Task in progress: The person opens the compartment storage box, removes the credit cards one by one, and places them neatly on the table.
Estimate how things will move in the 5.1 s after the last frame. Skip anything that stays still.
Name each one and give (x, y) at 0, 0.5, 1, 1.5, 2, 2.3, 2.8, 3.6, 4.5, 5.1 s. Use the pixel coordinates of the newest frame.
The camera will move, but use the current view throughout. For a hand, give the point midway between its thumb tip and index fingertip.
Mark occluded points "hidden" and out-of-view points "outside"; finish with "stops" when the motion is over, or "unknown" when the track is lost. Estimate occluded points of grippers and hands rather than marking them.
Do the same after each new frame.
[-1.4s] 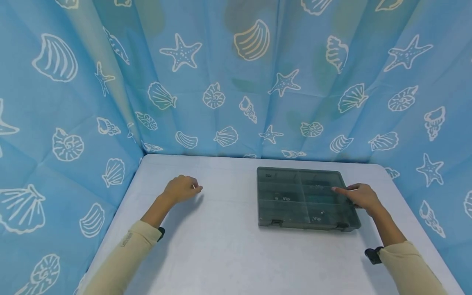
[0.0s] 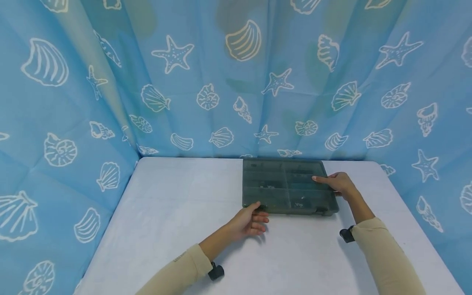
left hand: (268, 207) (268, 206) (268, 205) (268, 206) (267, 206) (267, 204) (266, 206) (269, 207) (325, 205) (325, 209)

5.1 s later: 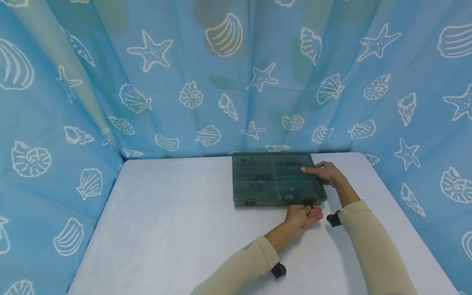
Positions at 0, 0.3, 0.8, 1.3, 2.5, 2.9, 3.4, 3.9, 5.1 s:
gray translucent compartment box: (277, 179) (277, 179) (277, 179) (277, 180) (277, 171) stops
left hand: (314, 203) (313, 203) (314, 209) (240, 176) (233, 129) (234, 127) (241, 150) (253, 165) (261, 171)
right hand: (310, 168) (315, 168) (315, 168) (320, 178) (329, 123) (322, 124) (324, 161) (318, 172) (317, 174)

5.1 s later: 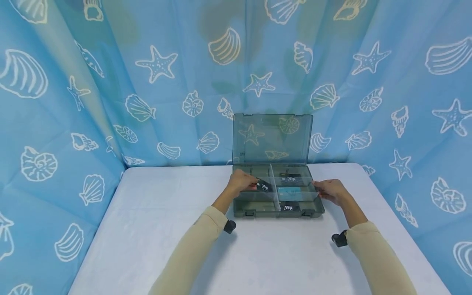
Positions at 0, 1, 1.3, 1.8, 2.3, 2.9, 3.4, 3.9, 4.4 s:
black VIP card: (262, 186) (212, 180) stops
left hand: (260, 178) (206, 174) (206, 174) (211, 177) (211, 177) (220, 163) (280, 169) unknown

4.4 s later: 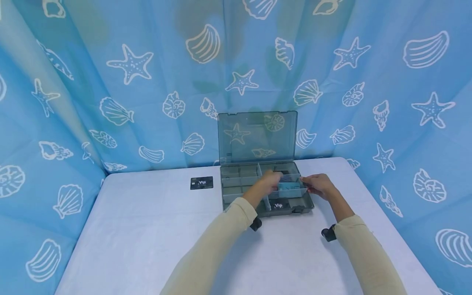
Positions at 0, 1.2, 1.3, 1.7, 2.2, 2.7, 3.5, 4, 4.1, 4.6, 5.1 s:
teal VIP card: hidden (249, 170) (238, 171) (205, 186) (202, 196) stops

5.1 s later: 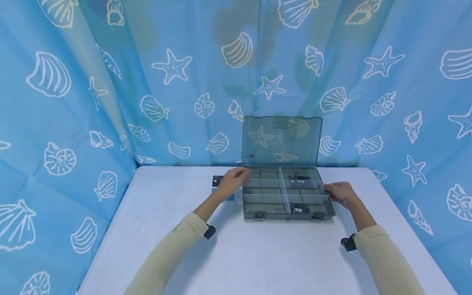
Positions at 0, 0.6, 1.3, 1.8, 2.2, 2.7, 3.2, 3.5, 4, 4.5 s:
black VIP card: (299, 209) (299, 209) (301, 210) (303, 209) (308, 209) (311, 209) (311, 210) (312, 209) (315, 209) (317, 206)
left hand: (253, 172) (300, 183) (306, 182) (310, 183) (303, 182) (301, 187) (298, 186) (304, 188) (313, 197) (314, 199)

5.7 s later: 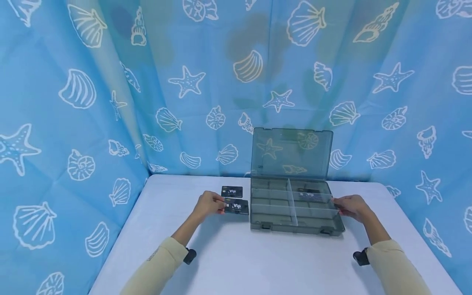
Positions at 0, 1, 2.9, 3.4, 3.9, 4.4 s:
gray translucent compartment box: (292, 193) (292, 192) (296, 205) stops
black VIP card: (236, 206) (231, 219) hidden (230, 219) stops
black VIP card: (308, 193) (308, 193) (308, 193) (308, 193) (325, 205) (331, 203)
left hand: (230, 201) (225, 214) unknown
right hand: (334, 200) (334, 200) (340, 215) stops

